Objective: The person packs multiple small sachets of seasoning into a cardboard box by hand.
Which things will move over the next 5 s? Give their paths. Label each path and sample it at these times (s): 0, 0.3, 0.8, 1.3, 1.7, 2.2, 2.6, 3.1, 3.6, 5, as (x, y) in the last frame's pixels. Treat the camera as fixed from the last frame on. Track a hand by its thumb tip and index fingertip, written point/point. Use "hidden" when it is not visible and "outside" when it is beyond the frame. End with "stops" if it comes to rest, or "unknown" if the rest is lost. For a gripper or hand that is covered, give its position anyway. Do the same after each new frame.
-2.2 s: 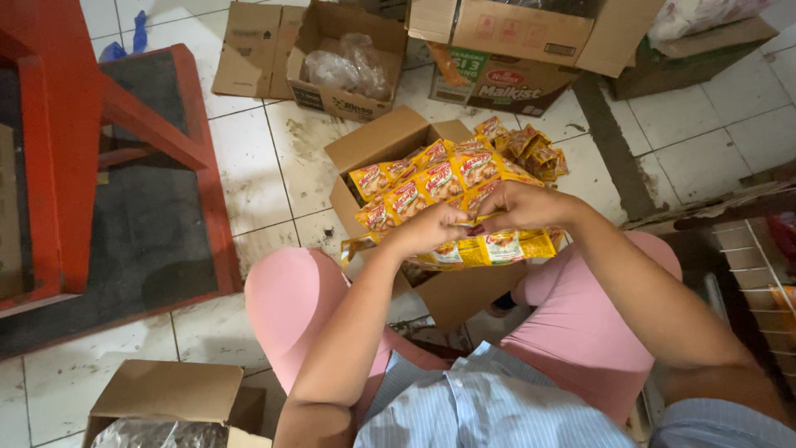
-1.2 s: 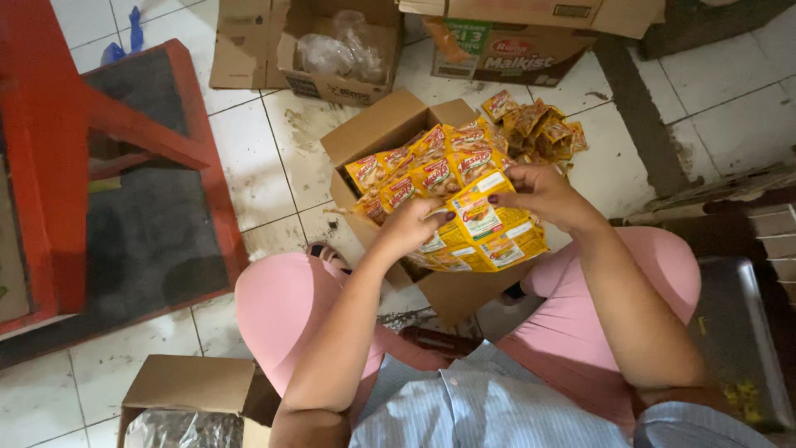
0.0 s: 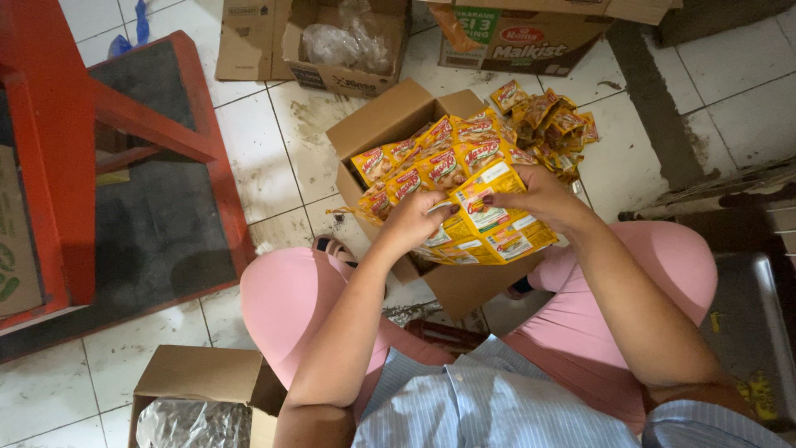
sheet of yellow Masako seasoning sachets: (468, 204) (467, 204) (467, 204) (467, 204) (468, 203) (467, 202) (465, 201) (458, 201) (457, 185) (463, 191)
left hand: (456, 208)/(450, 211) (458, 209)/(451, 213) (457, 209)/(450, 210) (457, 210)/(453, 206) (461, 228)/(453, 211) (459, 217)/(453, 209) (452, 208)/(456, 200) (439, 198)/(438, 190) (454, 194)/(416, 139) (467, 211)/(474, 208)
right hand: (488, 203)/(480, 184) (487, 204)/(479, 184) (487, 204)/(478, 186) (489, 208)/(479, 189) (484, 211)/(480, 187) (473, 210)/(475, 191) (482, 193)/(482, 168) (492, 218)/(483, 201) (491, 200)/(486, 184) (486, 206)/(480, 181)

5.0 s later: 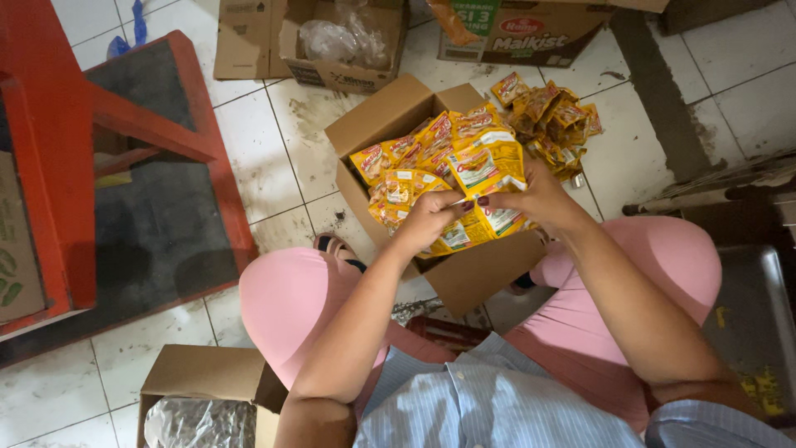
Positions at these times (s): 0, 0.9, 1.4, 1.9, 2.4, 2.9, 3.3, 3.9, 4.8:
sheet of yellow Masako seasoning sachets: (463, 189) (472, 181) (467, 178) (455, 177) (455, 181) (454, 190) (452, 184) (461, 186) (485, 205)
left hand: (468, 209)/(475, 205) (451, 189)/(457, 195) (439, 181)/(445, 188) (458, 212)/(455, 189) (468, 215)/(462, 190) (453, 209)/(450, 194) (459, 221)/(460, 207) (457, 255)/(475, 244) (454, 220)/(463, 208)
right hand: (486, 204)/(480, 178) (509, 202)/(497, 166) (497, 209)/(485, 175) (495, 197)/(492, 168) (497, 191)/(497, 169) (551, 189)/(518, 196) (501, 169)/(489, 187) (525, 144)/(506, 147) (501, 167)/(489, 130)

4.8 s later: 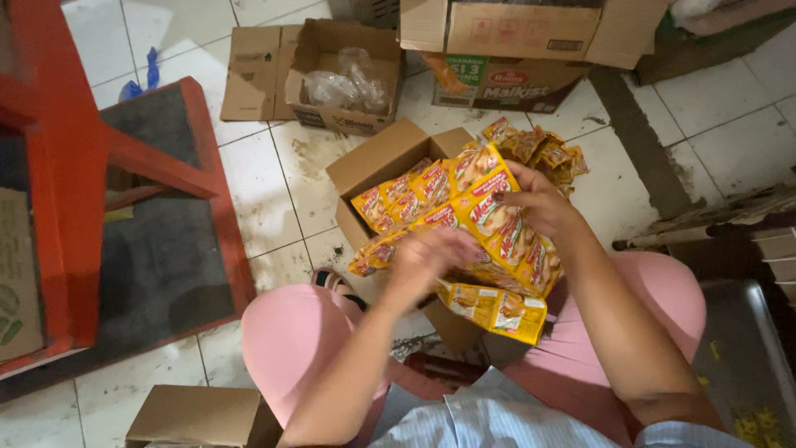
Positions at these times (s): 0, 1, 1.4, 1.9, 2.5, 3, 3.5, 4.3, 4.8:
sheet of yellow Masako seasoning sachets: (483, 236) (467, 277) (462, 271) (459, 238) (467, 262) stops
left hand: (453, 250)/(462, 239) (424, 220)/(437, 226) (403, 198)/(422, 195) (417, 200)/(422, 199) (455, 223)/(445, 225) (449, 223)/(439, 224) (447, 220)/(440, 225) (444, 218)/(450, 218) (442, 215)/(447, 225)
right hand: (497, 200)/(485, 167) (453, 288)/(438, 267) (467, 258)/(453, 240) (488, 232)/(480, 229) (484, 217)/(468, 207) (490, 211)/(477, 199) (487, 220)/(477, 205) (483, 215)/(473, 205) (481, 213)/(474, 208)

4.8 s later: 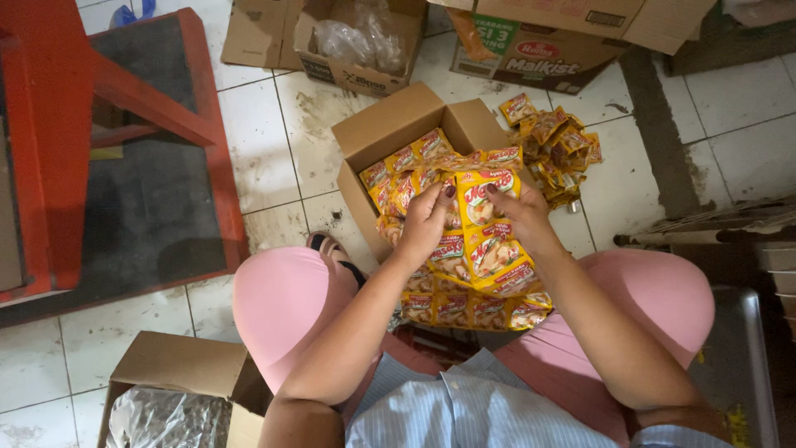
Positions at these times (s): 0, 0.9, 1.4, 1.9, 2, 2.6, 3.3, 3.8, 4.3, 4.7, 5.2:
left hand: (451, 190)/(454, 201) (464, 202)/(461, 204) (458, 194)/(456, 198) (447, 183)/(442, 194) (445, 181)/(439, 192) (455, 200)/(452, 194) (439, 188)/(440, 181) (429, 169)/(420, 162) (468, 208)/(464, 168) (466, 207)/(466, 191) (477, 222)/(475, 209)
right hand: (491, 192)/(484, 185) (483, 206)/(482, 181) (483, 198)/(476, 180) (485, 211)/(478, 190) (482, 208)/(477, 194) (495, 192)/(493, 186) (514, 182)/(509, 170) (499, 203)/(495, 186) (505, 190)/(502, 186) (510, 182)/(508, 180) (505, 201)/(518, 170)

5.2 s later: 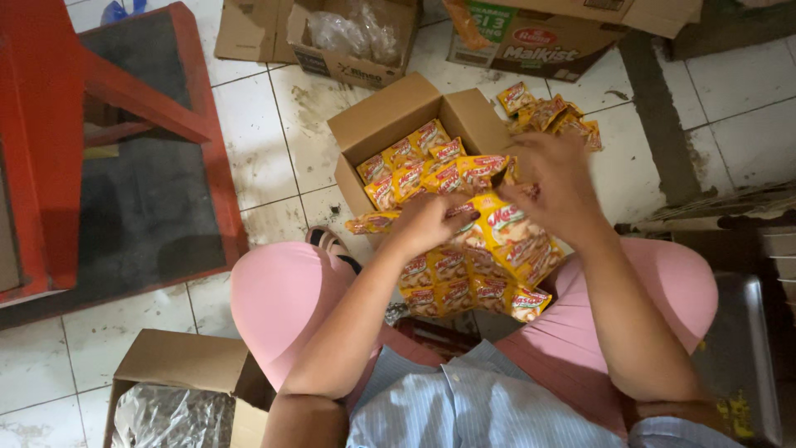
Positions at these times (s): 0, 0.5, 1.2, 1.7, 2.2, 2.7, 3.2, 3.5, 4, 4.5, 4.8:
left hand: (473, 217)/(471, 204) (469, 227)/(472, 214) (457, 197)/(451, 186) (454, 194)/(445, 180) (462, 220)/(445, 193) (461, 219)/(447, 199) (461, 218)/(451, 203) (461, 218)/(453, 205) (461, 218)/(452, 206) (464, 214)/(451, 203) (459, 209)/(450, 205)
right hand: (500, 195)/(511, 164) (492, 225)/(486, 218) (503, 195)/(527, 180) (487, 213)/(484, 187) (490, 207)/(487, 195) (489, 201)/(482, 190) (489, 199)/(483, 186) (488, 198)/(483, 184) (489, 198)/(484, 186) (483, 201)/(482, 191) (482, 194)/(481, 185)

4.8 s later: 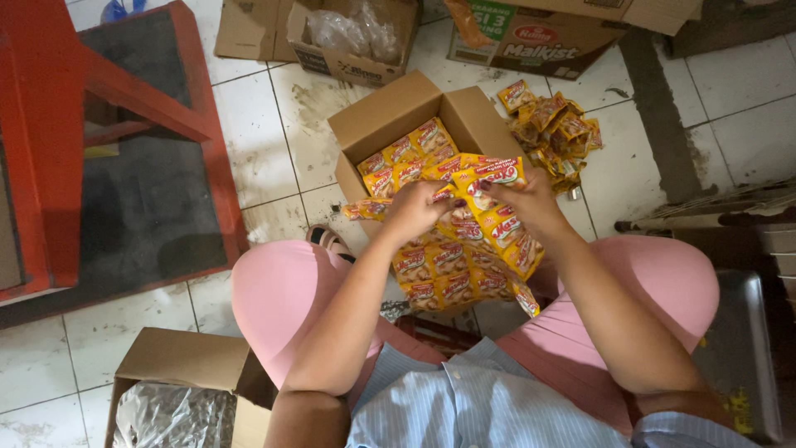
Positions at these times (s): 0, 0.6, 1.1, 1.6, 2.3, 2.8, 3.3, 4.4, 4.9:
left hand: (463, 203)/(453, 199) (450, 197)/(447, 188) (448, 187)/(441, 157) (477, 201)/(421, 135) (476, 213)/(470, 194) (466, 206)/(453, 198) (467, 202)/(450, 202) (446, 189)/(434, 189) (454, 205)/(436, 141)
right hand: (486, 189)/(484, 180) (500, 210)/(496, 179) (493, 202)/(491, 176) (498, 191)/(503, 171) (495, 194)/(497, 166) (492, 191)/(486, 175) (493, 186)/(488, 170) (509, 202)/(500, 176) (489, 197)/(485, 181)

